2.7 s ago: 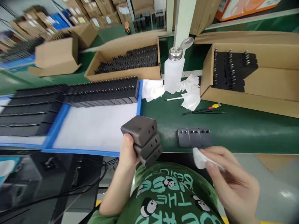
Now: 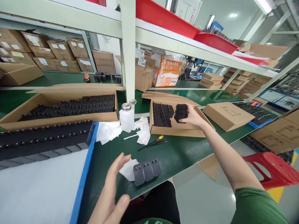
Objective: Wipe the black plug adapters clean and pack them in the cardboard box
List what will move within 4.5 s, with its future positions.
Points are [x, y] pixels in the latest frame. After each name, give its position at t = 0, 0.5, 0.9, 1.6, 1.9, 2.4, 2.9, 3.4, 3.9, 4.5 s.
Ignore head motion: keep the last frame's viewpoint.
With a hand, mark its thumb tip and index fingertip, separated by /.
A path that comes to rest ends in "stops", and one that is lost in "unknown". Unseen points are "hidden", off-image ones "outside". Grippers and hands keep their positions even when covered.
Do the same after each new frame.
first stack of three black plug adapters: [181, 113] [174, 120] stops
second stack of three black plug adapters: [147, 172] [147, 172] [154, 169] [154, 174] [153, 174] [119, 176] [119, 185] [126, 178] [131, 173] [128, 181]
white cleaning wipe: [129, 169] [129, 169] [129, 169] [124, 165] [122, 155] [179, 154] [139, 153] [136, 182] [154, 160] [154, 160]
left hand: [123, 179]/[124, 152] [150, 179]/[146, 154] [158, 180]/[153, 160] [159, 186]/[151, 165] [158, 184]/[151, 164] [107, 159]/[124, 158] [104, 164]/[124, 167] unknown
right hand: [178, 120]/[180, 105] [173, 123]/[172, 114] [176, 121]/[183, 104] [122, 166]/[125, 165] [124, 151]/[123, 151] [177, 153]/[180, 149] [139, 166]/[129, 167] [142, 193]/[134, 200] [154, 167]/[146, 158] [120, 199]/[140, 161]

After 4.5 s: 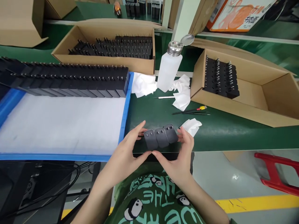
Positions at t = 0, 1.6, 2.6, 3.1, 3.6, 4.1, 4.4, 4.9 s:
second stack of three black plug adapters: [161, 137] [165, 141] [226, 82] [229, 81] [234, 80] [242, 77] stops
left hand: [148, 149]/[145, 122] [139, 157]/[141, 141] unknown
right hand: [155, 149]/[182, 126] [148, 144]/[179, 126] [256, 72]/[264, 60] unknown

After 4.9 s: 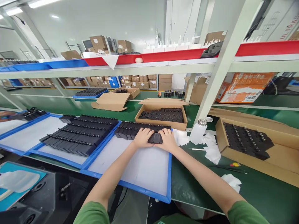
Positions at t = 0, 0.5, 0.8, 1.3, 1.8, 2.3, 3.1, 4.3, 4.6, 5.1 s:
third stack of three black plug adapters: [149, 137] [152, 137] [192, 187] [195, 182] [191, 182] stops
fourth stack of three black plug adapters: [160, 138] [168, 137] [231, 197] [221, 183] stops
white cleaning wipe: [232, 182] [232, 182] [232, 182] [232, 182] [235, 178] [233, 144] [203, 122] [219, 179] [223, 189] [216, 190]
left hand: [155, 141]/[153, 133] [159, 142]/[153, 133] [199, 193]/[192, 171] [204, 197]/[191, 162] [191, 194]/[180, 162] [185, 185]/[178, 165] [180, 180]/[178, 166] [188, 197]/[186, 172] [209, 205]/[203, 170] [183, 193]/[185, 174]
right hand: [155, 140]/[159, 133] [163, 145]/[169, 132] [219, 206]/[221, 181] [237, 188]/[231, 169] [239, 178]/[236, 178] [232, 139]/[230, 139] [204, 120]/[203, 123] [231, 185]/[219, 177] [238, 201]/[225, 186] [223, 203]/[213, 186]

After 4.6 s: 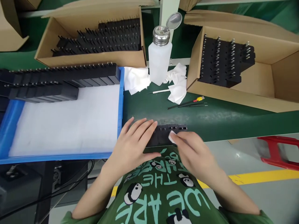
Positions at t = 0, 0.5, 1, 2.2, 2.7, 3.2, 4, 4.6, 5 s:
white cleaning wipe: [172, 137] [166, 138] [174, 136] [127, 148] [150, 132] [131, 133] [141, 132] [146, 125] [144, 127]
left hand: [156, 153]/[153, 123] [133, 147]/[135, 130] [132, 145]/[134, 129] [131, 144]/[133, 130] [121, 153]/[112, 129] [160, 148]/[174, 142] [158, 152]/[175, 144] [158, 152]/[175, 144] [159, 155]/[175, 144]
right hand: [184, 143]/[174, 135] [169, 147]/[162, 136] [178, 147]/[170, 135] [131, 154]/[126, 146] [158, 134]/[143, 129] [131, 134]/[130, 139] [144, 127]/[144, 137] [145, 124]/[150, 134] [145, 126]/[148, 136]

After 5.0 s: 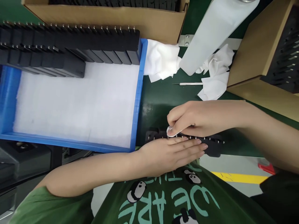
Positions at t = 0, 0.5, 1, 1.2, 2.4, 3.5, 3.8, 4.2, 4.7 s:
third stack of three black plug adapters: [156, 136] [156, 136] [156, 136] [156, 136] [156, 136] [156, 136] [156, 136] [156, 136] [161, 140]
white cleaning wipe: [171, 131] [158, 132] [162, 133] [161, 125] [241, 116] [249, 155] [197, 148] [198, 157] [192, 164]
left hand: [177, 160]/[201, 154] [175, 161]/[200, 153] [175, 163]/[201, 153] [174, 163]/[202, 153] [184, 166]/[212, 161] [171, 162]/[184, 128] [158, 150]/[164, 125] [159, 152]/[164, 124] [161, 150]/[165, 128]
right hand: [172, 130]/[173, 142] [166, 130]/[164, 144] [159, 138]/[159, 144] [157, 128]/[162, 134] [237, 117]/[228, 118] [252, 155]/[269, 152] [196, 155]/[196, 146] [207, 168]/[196, 160] [202, 171]/[194, 164]

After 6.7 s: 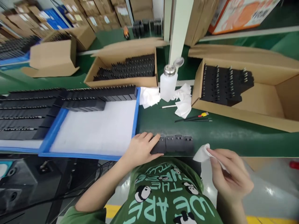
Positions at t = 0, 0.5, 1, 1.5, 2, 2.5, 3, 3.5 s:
third stack of three black plug adapters: [155, 144] [130, 141] [128, 143] [140, 113] [289, 88] [251, 97] [263, 96] [263, 96]
fourth stack of three black plug adapters: [179, 144] [179, 144] [179, 144] [179, 144] [179, 144] [179, 144] [182, 143] [134, 141]
white cleaning wipe: [203, 153] [122, 154] [156, 105] [166, 118] [173, 125] [173, 125] [173, 125] [162, 123]
left hand: [162, 155]/[159, 138] [115, 122]/[144, 124] [109, 120]/[141, 125] [139, 115]/[140, 110] [147, 121]/[148, 105] [183, 149]/[182, 124] [190, 156]/[188, 138] [110, 128]/[138, 126]
right hand: [211, 158]/[210, 152] [146, 150]/[121, 150] [159, 124]/[141, 119] [140, 136]/[129, 110] [256, 104]/[282, 70] [244, 98]/[244, 89] [246, 93]/[268, 62] [167, 123]/[162, 125]

